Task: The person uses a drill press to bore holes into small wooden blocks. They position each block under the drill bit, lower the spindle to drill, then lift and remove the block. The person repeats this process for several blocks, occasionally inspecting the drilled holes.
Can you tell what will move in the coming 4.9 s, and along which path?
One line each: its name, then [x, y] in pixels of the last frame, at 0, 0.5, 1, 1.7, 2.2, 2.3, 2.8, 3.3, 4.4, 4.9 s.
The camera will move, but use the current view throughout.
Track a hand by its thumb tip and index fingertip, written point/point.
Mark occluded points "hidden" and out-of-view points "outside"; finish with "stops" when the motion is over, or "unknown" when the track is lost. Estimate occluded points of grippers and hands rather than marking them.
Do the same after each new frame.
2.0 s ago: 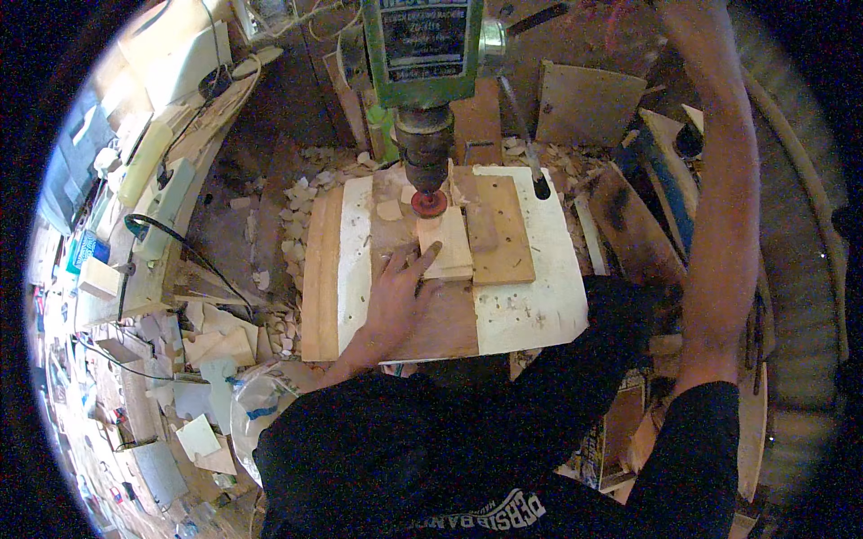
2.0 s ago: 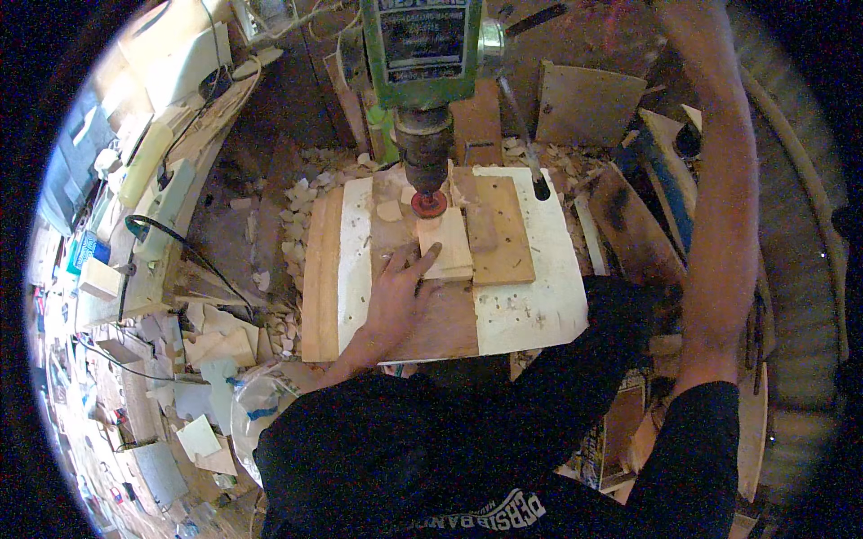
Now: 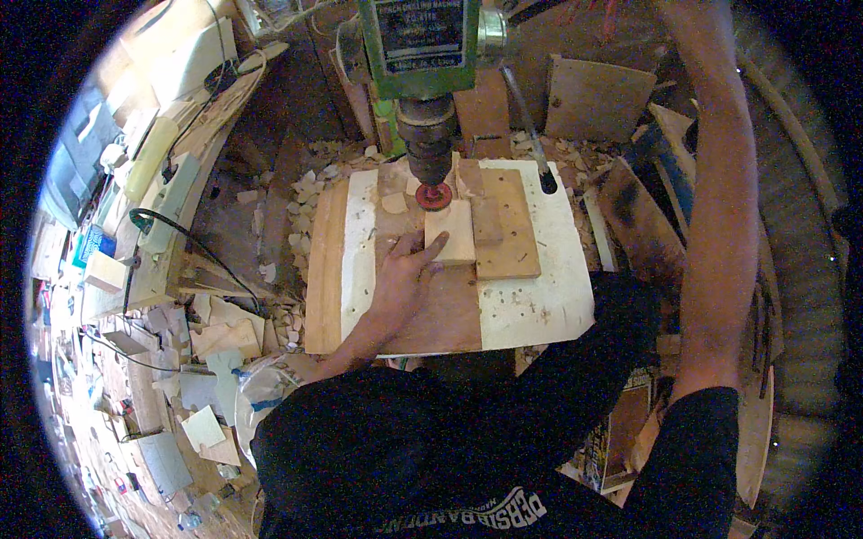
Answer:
drill press feed lever wrapped with rag: [556, 3] [557, 4] [558, 5] [577, 4] [529, 116] [515, 92] [564, 125] outside outside outside
left hand: [434, 268]/[444, 234] [424, 264]/[441, 231] [435, 267]/[443, 231] [437, 266]/[426, 254] [435, 265]/[421, 255] [434, 267]/[420, 257] [438, 265]/[424, 251] [406, 237]/[408, 219] [394, 228]/[397, 203] [408, 253]/[416, 242]

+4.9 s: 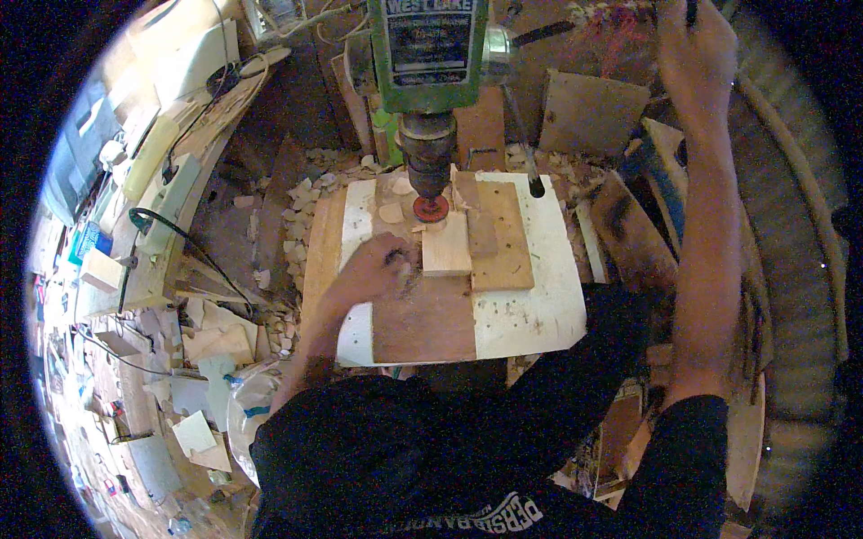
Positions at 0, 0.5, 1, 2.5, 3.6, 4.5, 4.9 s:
drill press feed lever wrapped with rag: [600, 15] [597, 14] [604, 55] hidden [550, 3] [517, 115] [520, 74]
left hand: [403, 264]/[411, 252] [390, 249]/[388, 220] [434, 276]/[423, 258] [430, 277]/[416, 273] [429, 285]/[419, 261] [433, 278]/[416, 268] [433, 280]/[414, 272]
right hand: outside/[674, 6] outside [676, 37]/[670, 37] unknown

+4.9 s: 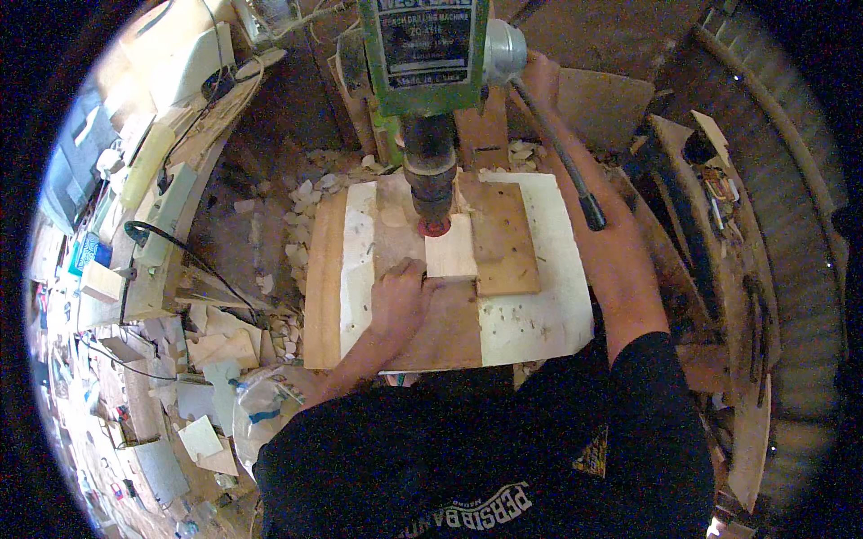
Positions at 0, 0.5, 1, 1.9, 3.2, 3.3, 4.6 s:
drill press feed lever wrapped with rag: [523, 70] [606, 99] outside [523, 6] [515, 12] [516, 11] outside
stack of thin wooden plates: [450, 249] [450, 247] [449, 247] [451, 263] [436, 286] [435, 286] [441, 308]
left hand: [437, 284]/[418, 276] [438, 282]/[421, 273] [444, 259]/[421, 253] [446, 268]/[418, 254] [415, 311]/[413, 264] [416, 311]/[414, 265] [442, 310]/[428, 264]
right hand: [507, 72]/[514, 65] [657, 135]/[654, 119] unknown

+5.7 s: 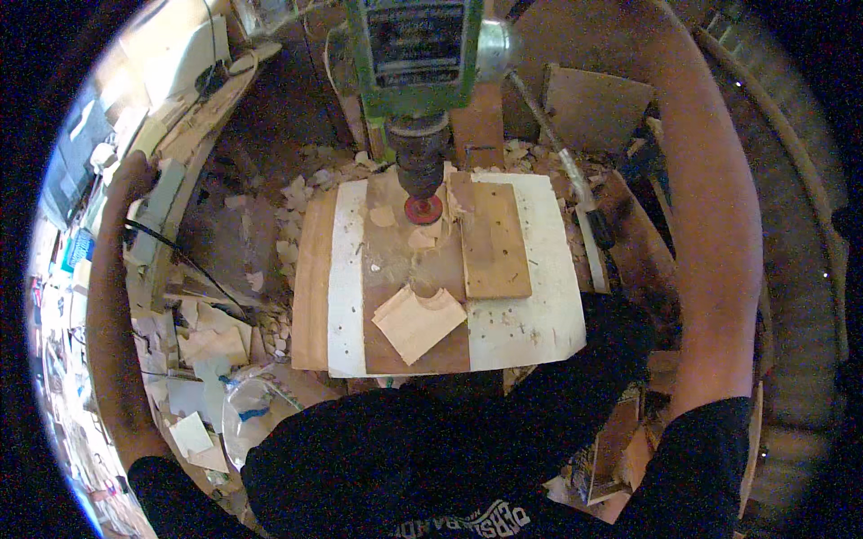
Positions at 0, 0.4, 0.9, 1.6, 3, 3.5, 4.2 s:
drill press feed lever wrapped with rag: [523, 7] [532, 38] [552, 141] [533, 144] [501, 56] stops
U-shaped plywood holder: hidden hidden [92, 286] [73, 291] [386, 254] [401, 264] [424, 300]
thin wooden plate with curved notch: hidden hidden hidden hidden [421, 317] [461, 306] [452, 289]
left hand: [152, 158]/[137, 167] [128, 154]/[116, 159] [76, 219]/[73, 229] [98, 275]/[77, 284] [397, 289]/[355, 232] [408, 305]/[377, 242] [436, 338]/[415, 266]

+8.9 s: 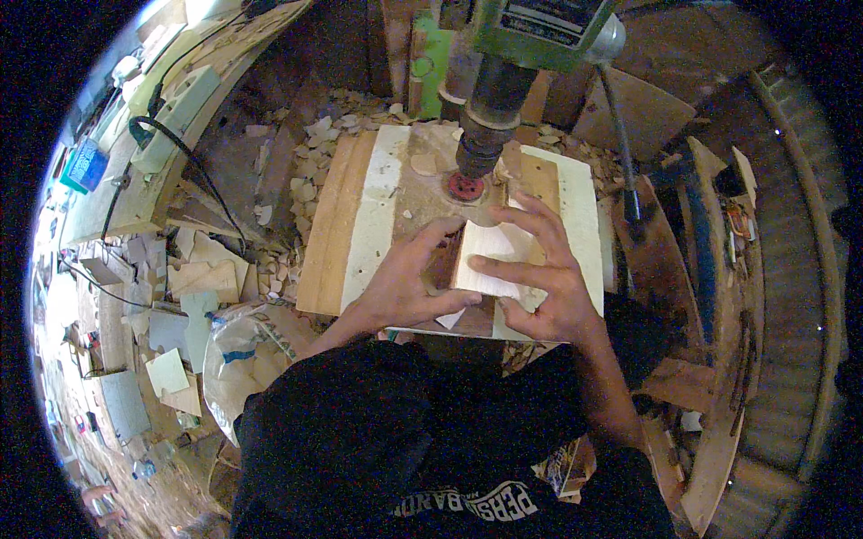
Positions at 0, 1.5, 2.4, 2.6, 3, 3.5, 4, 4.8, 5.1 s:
U-shaped plywood holder: [452, 259] [464, 276] [298, 215] [238, 227] [256, 232] [420, 262] [432, 265] [438, 267] [386, 228]
thin wooden plate with curved notch: [491, 259] [560, 379] [291, 87] [207, 107] [226, 97] [455, 209] [474, 242] [486, 262] [566, 285]
left hand: [475, 303]/[460, 221] [446, 356]/[490, 391] [249, 207]/[338, 149] [223, 207]/[275, 152] [238, 248]/[289, 154] [440, 268]/[419, 202] [453, 294]/[442, 228] [428, 301]/[458, 260] [404, 271]/[366, 180]
right hand: [508, 300]/[476, 266] [544, 301]/[539, 255] [522, 310]/[522, 246] [513, 307]/[511, 249] [511, 306]/[513, 255] [490, 316]/[520, 232] [477, 273]/[462, 245] [483, 272]/[486, 230] [574, 274]/[578, 263]

